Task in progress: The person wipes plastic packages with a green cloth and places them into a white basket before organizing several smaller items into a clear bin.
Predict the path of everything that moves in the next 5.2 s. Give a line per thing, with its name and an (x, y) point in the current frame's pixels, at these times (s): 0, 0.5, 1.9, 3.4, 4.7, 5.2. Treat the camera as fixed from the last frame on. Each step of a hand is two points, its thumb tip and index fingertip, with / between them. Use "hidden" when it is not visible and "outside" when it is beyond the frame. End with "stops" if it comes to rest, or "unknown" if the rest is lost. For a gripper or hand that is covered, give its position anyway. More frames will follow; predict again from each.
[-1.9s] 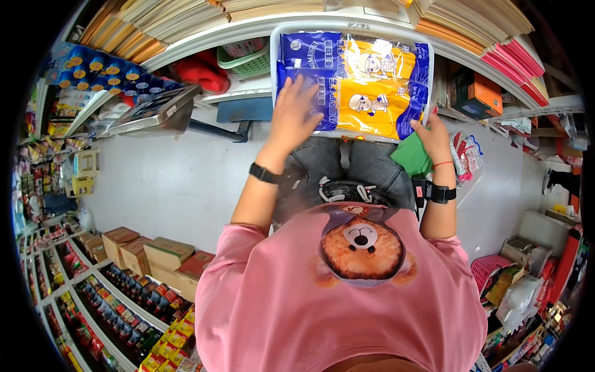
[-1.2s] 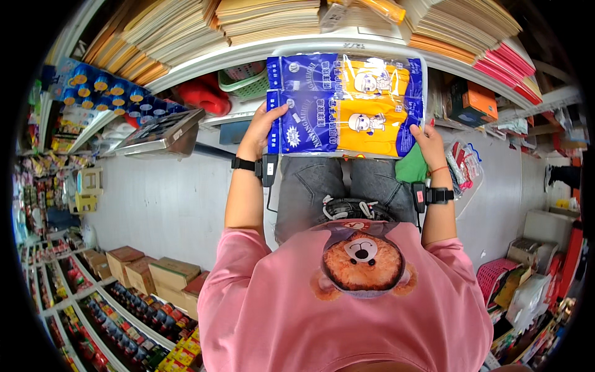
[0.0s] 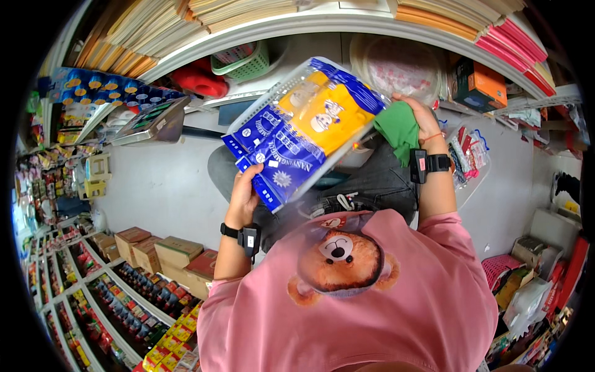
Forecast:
white basket of blue and yellow glove packages: (305, 132) (292, 100) (317, 75) (321, 61) stops
green cloth: (398, 129) (394, 128) (390, 145) (368, 121) (420, 202) (427, 219)
clear bin with tape rolls and cords: (467, 161) (467, 161) (467, 161) (467, 161) (459, 169) (452, 156)
left hand: (262, 165)/(265, 157) (274, 127)/(273, 124) (322, 96)/(325, 97) (367, 112)/(371, 93) (383, 115)/(383, 118) (379, 118)/(381, 120)
right hand: (402, 98)/(392, 95) (397, 96)/(386, 92) (390, 114)/(382, 108) (383, 87)/(379, 85) (441, 196)/(435, 193) (450, 201)/(443, 200)

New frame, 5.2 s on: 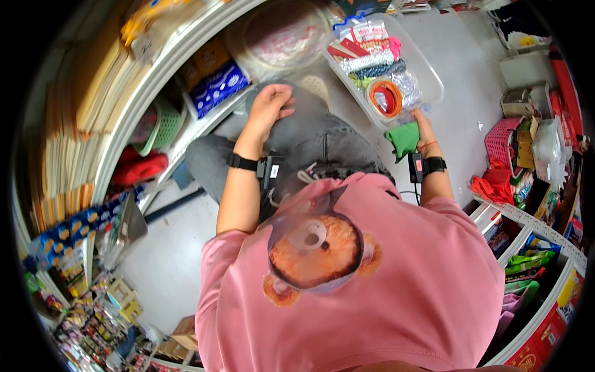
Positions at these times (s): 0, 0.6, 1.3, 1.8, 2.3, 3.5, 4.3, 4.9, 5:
green cloth: (403, 140) (355, 93) (326, 99) (338, 88) (328, 96) (303, 106) stops
clear bin with tape rolls and cords: (381, 71) (303, 36) (293, 36) (282, 35) (235, 51) (213, 87) stops
left hand: (287, 90)/(291, 90) (299, 94)/(302, 90) (284, 84)/(283, 77) (270, 77)/(269, 73) (218, 88)/(217, 87) (201, 108)/(204, 107) (156, 134)/(156, 132) (161, 128)/(167, 123) (162, 130)/(167, 126)
right hand: (411, 110)/(405, 114) (350, 62)/(346, 67) (321, 57)/(318, 71) (338, 40)/(328, 50) (317, 47)/(307, 48) (280, 73)/(272, 80) (271, 77)/(269, 85) (278, 78)/(276, 84) (276, 78)/(275, 84)

